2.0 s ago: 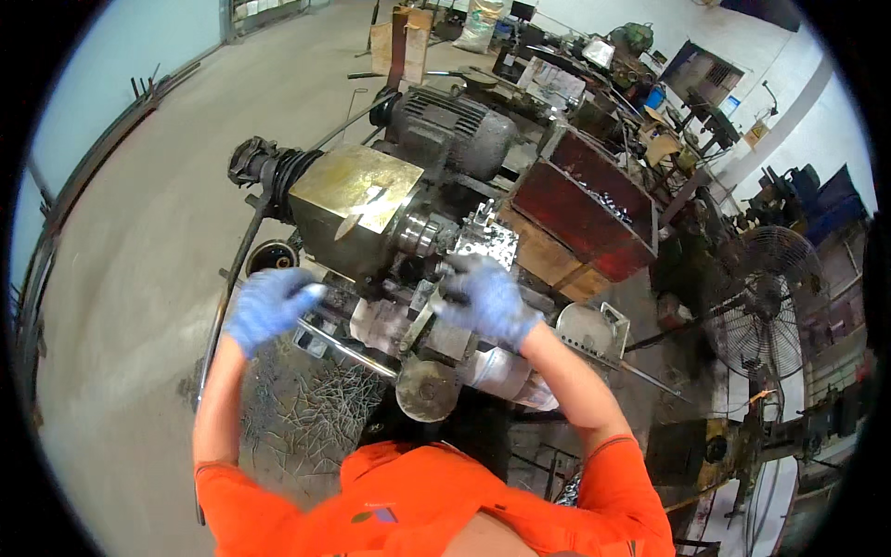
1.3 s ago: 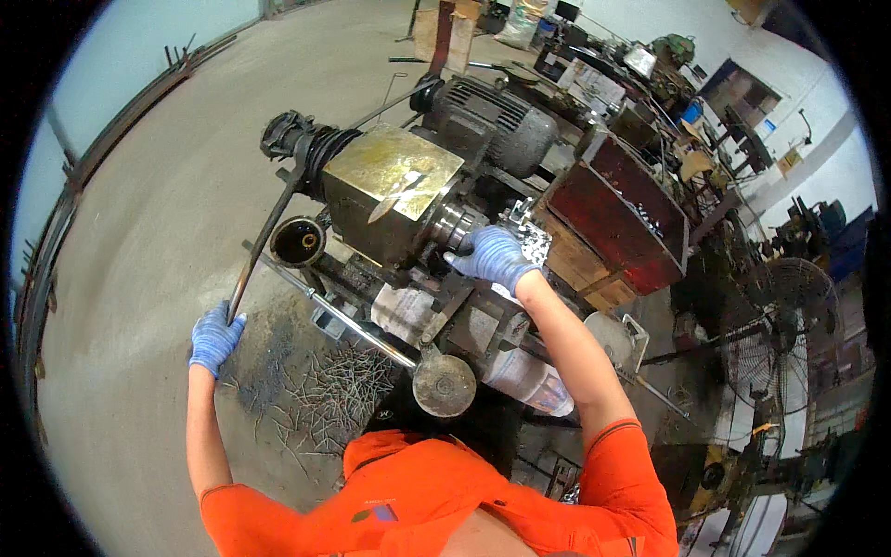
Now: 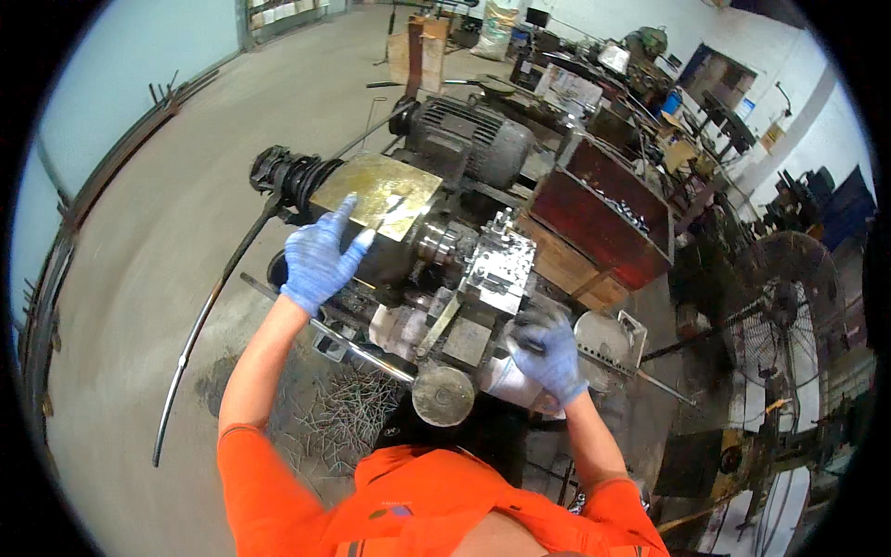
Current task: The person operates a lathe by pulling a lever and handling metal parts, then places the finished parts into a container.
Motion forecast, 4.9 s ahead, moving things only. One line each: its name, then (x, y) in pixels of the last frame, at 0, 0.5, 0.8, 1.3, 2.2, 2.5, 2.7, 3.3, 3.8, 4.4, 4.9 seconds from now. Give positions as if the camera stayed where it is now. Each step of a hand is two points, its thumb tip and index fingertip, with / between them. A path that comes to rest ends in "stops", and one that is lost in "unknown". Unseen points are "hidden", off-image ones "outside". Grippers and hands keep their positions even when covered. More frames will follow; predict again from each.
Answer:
wooden-handled brush: (380, 219) (452, 257) (443, 273) (382, 220) stops
steel feed lever on disc: (664, 386) (664, 386) (664, 386) (664, 386) (665, 404) (653, 437) (651, 443) (632, 453) stops
left hand: (367, 237)/(352, 200) (446, 271)/(442, 260) (445, 283)/(441, 273) (380, 235)/(375, 220) (329, 349)/(320, 345) (308, 331)/(304, 329) (303, 337)/(296, 332) (269, 276)/(274, 286) (277, 281)/(276, 288) stops
right hand: (510, 343)/(522, 339) (553, 405)/(559, 404) (554, 407)/(559, 405) (568, 400)/(573, 398) (648, 406)/(663, 398) (637, 428)/(648, 428) (648, 450)/(657, 454) (637, 508)/(644, 511) (632, 511)/(641, 516) stops

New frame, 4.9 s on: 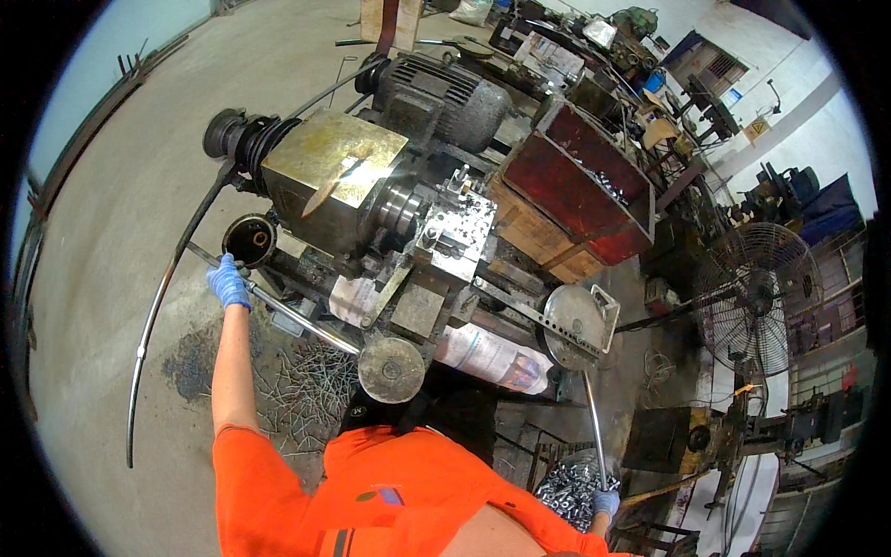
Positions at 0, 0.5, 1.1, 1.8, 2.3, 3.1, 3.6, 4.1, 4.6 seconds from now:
steel feed lever on disc: (596, 430) (596, 431) (595, 433) (593, 434) (592, 433) (591, 437) (590, 437) (591, 446) (635, 384)
right hand: (598, 490)/(607, 496) (596, 494)/(605, 497) (591, 495)/(602, 500) (590, 495)/(604, 499) (587, 498)/(599, 504) (585, 499)/(597, 506) (587, 501)/(591, 507) (580, 438)/(593, 439) (623, 370)/(631, 375)

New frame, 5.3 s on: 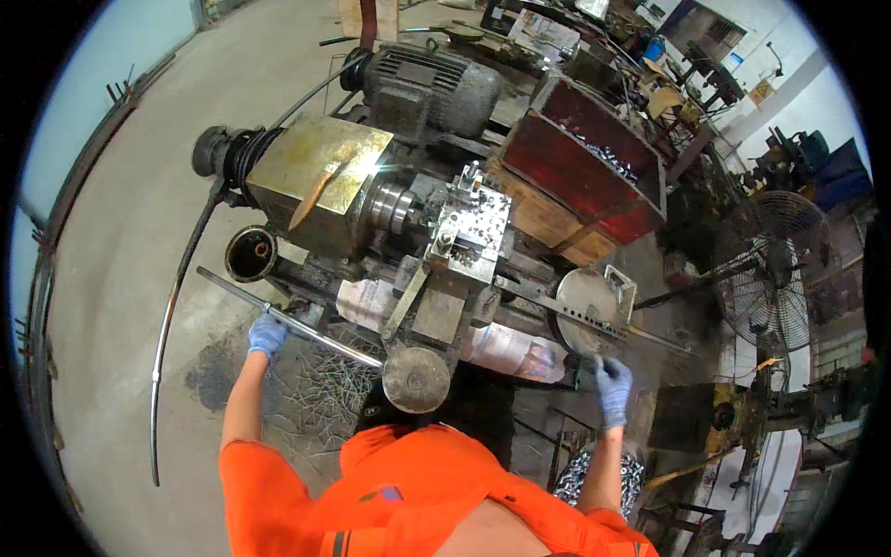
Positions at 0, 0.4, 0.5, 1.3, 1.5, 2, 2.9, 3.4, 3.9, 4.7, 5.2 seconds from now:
long curved clamping lever: (167, 320) (167, 320) (167, 320) (167, 320) (167, 320) (195, 330) (204, 309) stops
wooden-handled brush: (316, 191) (316, 191) (316, 191) (316, 191) (316, 191) (316, 191) (316, 191) (346, 181) (411, 237) (313, 160) (313, 160)
small metal part: (418, 216) (418, 216) (418, 216) (418, 216) (418, 216) (422, 211) (608, 151) hidden hidden hidden hidden
left hand: (286, 318)/(281, 317) (312, 316)/(306, 316) (315, 321)/(309, 320) (287, 336)/(276, 328) (243, 314)/(239, 304) (204, 327)/(192, 336) (247, 259)/(230, 235) (336, 212)/(333, 189) (405, 256)/(410, 242) (292, 187)/(276, 156) (326, 279)/(312, 290)
right hand: (595, 360)/(596, 361) (460, 296)/(471, 301) (449, 291)/(462, 296) (493, 265)/(496, 263) (451, 243)/(461, 231) (397, 231)/(431, 220) (582, 166)/(597, 156) (552, 368)/(559, 363) (561, 378)/(564, 374) (581, 406)/(583, 409) (615, 463)/(621, 473)

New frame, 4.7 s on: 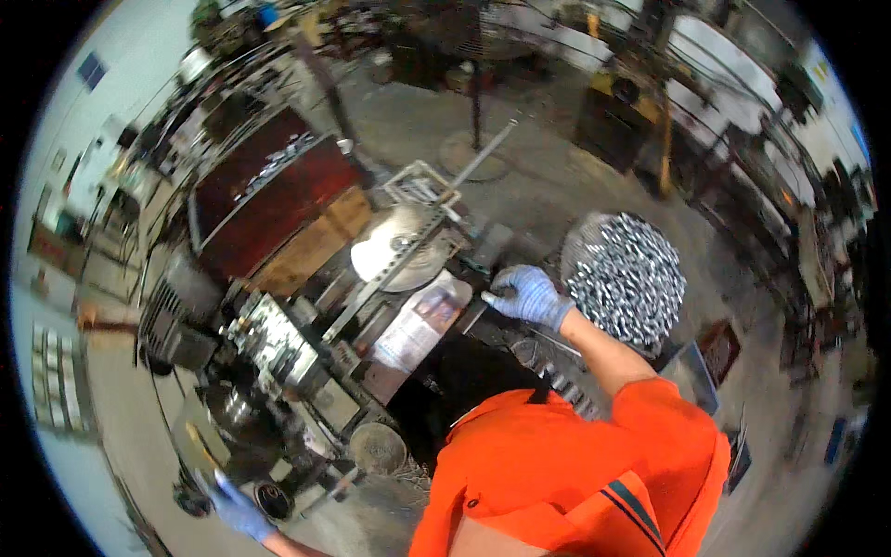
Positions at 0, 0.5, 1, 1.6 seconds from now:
left hand: (217, 477)/(199, 475) (298, 468)/(309, 477) (304, 476)/(311, 484) (306, 475)/(307, 479)
right hand: (491, 297)/(501, 289) (605, 246)/(622, 240) (596, 239)/(599, 226) (598, 230)/(602, 217)

